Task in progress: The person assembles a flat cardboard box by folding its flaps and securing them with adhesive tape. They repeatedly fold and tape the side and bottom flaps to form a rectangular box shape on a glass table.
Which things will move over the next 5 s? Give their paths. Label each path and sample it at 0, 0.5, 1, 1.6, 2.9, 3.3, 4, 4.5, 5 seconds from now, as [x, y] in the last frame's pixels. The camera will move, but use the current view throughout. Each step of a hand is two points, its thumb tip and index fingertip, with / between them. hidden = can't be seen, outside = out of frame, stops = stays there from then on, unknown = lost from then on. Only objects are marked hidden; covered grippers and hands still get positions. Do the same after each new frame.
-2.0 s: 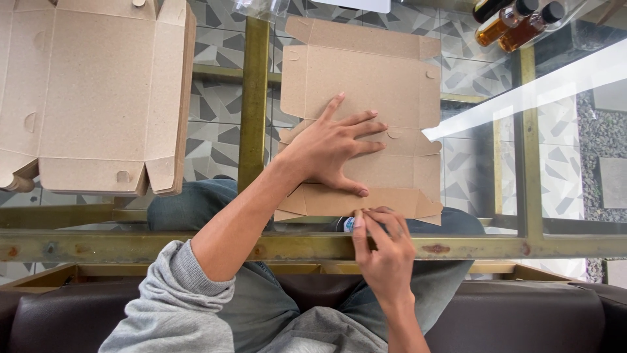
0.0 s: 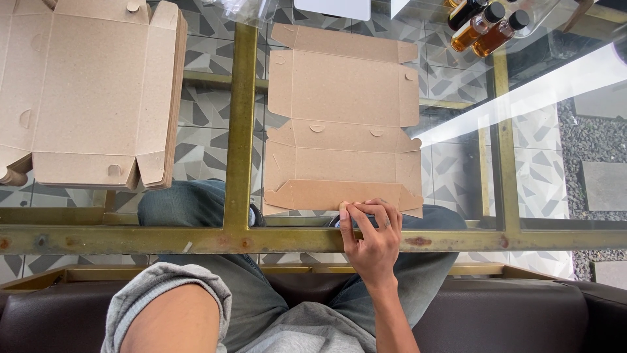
right hand: [343, 212]/[344, 206] [342, 214]/[343, 209] [345, 213]/[344, 210] [346, 209]/[346, 207] [333, 218]/[333, 208] [380, 215]/[381, 213] [307, 218]/[309, 208] [316, 220]/[315, 210] [380, 216]/[377, 218]

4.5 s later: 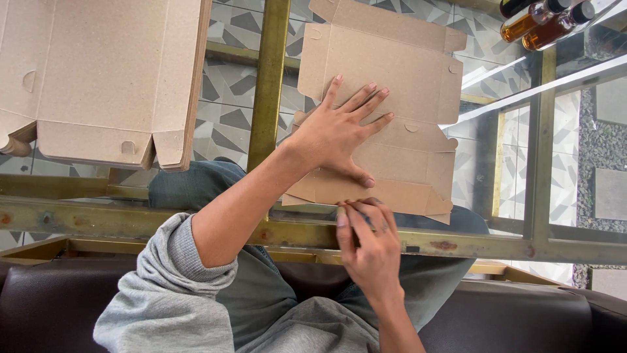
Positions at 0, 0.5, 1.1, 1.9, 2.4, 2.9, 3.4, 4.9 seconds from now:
right hand: [343, 215]/[342, 204] [410, 215]/[405, 216] [367, 212]/[366, 209] [340, 213]/[341, 205] [384, 214]/[386, 210] [324, 214]/[326, 205] [346, 212]/[347, 208] [383, 208]/[386, 203]

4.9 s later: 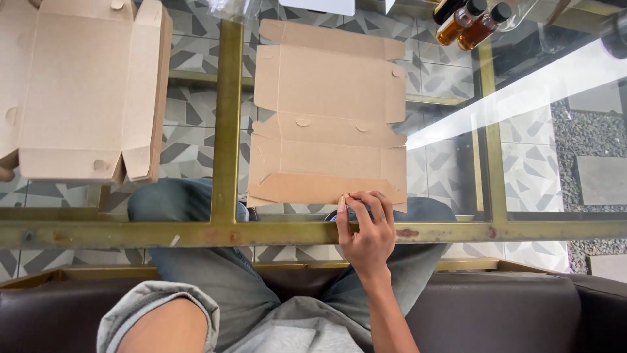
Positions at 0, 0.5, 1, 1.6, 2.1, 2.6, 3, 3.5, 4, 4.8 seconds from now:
flat brown cardboard box blank: [330, 116] [329, 120] [325, 122] [330, 123] [329, 132] [327, 166] [325, 181] [317, 160] [315, 154] [311, 148]
right hand: [341, 204]/[344, 199] [342, 208]/[343, 203] [338, 212]/[342, 200] [350, 217]/[354, 193] [363, 228]/[371, 224] [378, 243]/[407, 223] [405, 235]/[431, 211] [385, 213]/[400, 177] [375, 181]/[378, 162] [351, 163]/[349, 137]

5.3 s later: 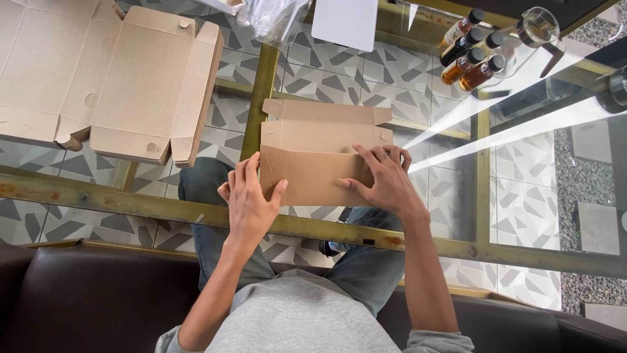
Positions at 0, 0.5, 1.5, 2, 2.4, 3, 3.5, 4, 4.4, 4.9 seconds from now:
left hand: [283, 184]/[260, 156] [291, 186]/[283, 168] [319, 224]/[316, 201] [314, 210]/[313, 203] [335, 186]/[329, 157] [336, 183]/[324, 155] [336, 182]/[326, 154] [328, 182]/[323, 156] [323, 181]/[316, 155] [323, 179]/[317, 153]
right hand: [341, 183]/[353, 146] [341, 180]/[348, 154] [315, 230]/[327, 200] [312, 229]/[323, 201] [315, 229]/[329, 200] [337, 222]/[350, 201] [309, 226]/[326, 204] [288, 227]/[303, 204] [280, 227]/[296, 200] [306, 220]/[319, 199]

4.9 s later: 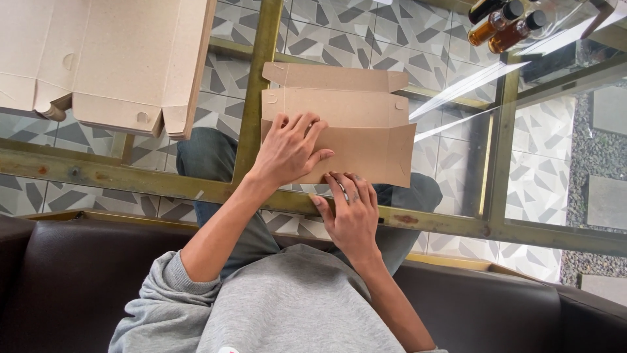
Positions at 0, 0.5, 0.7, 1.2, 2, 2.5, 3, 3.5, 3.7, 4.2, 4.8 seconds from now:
right hand: [313, 199]/[326, 176] [337, 198]/[350, 180] [348, 196]/[361, 180] [327, 205]/[345, 183] [344, 195]/[357, 178] [350, 195]/[370, 178] [284, 211]/[303, 187] [360, 188]/[365, 182] [363, 186]/[368, 181] [298, 191]/[299, 184] [367, 180]/[370, 179]

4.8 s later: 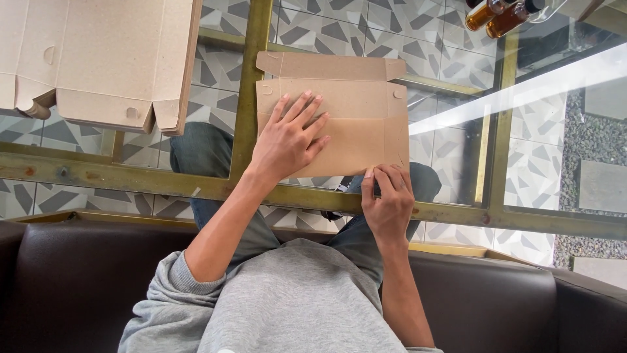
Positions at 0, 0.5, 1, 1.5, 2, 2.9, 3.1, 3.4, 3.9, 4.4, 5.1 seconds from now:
right hand: [368, 171]/[371, 170] [296, 182]/[298, 175] [363, 174]/[366, 174] [315, 178]/[317, 176] [313, 181]/[313, 179] [305, 181]/[306, 175] [298, 182]/[297, 177] [341, 176]/[341, 173] [354, 175]/[356, 173] [297, 183]/[296, 177] [411, 186]/[395, 176]

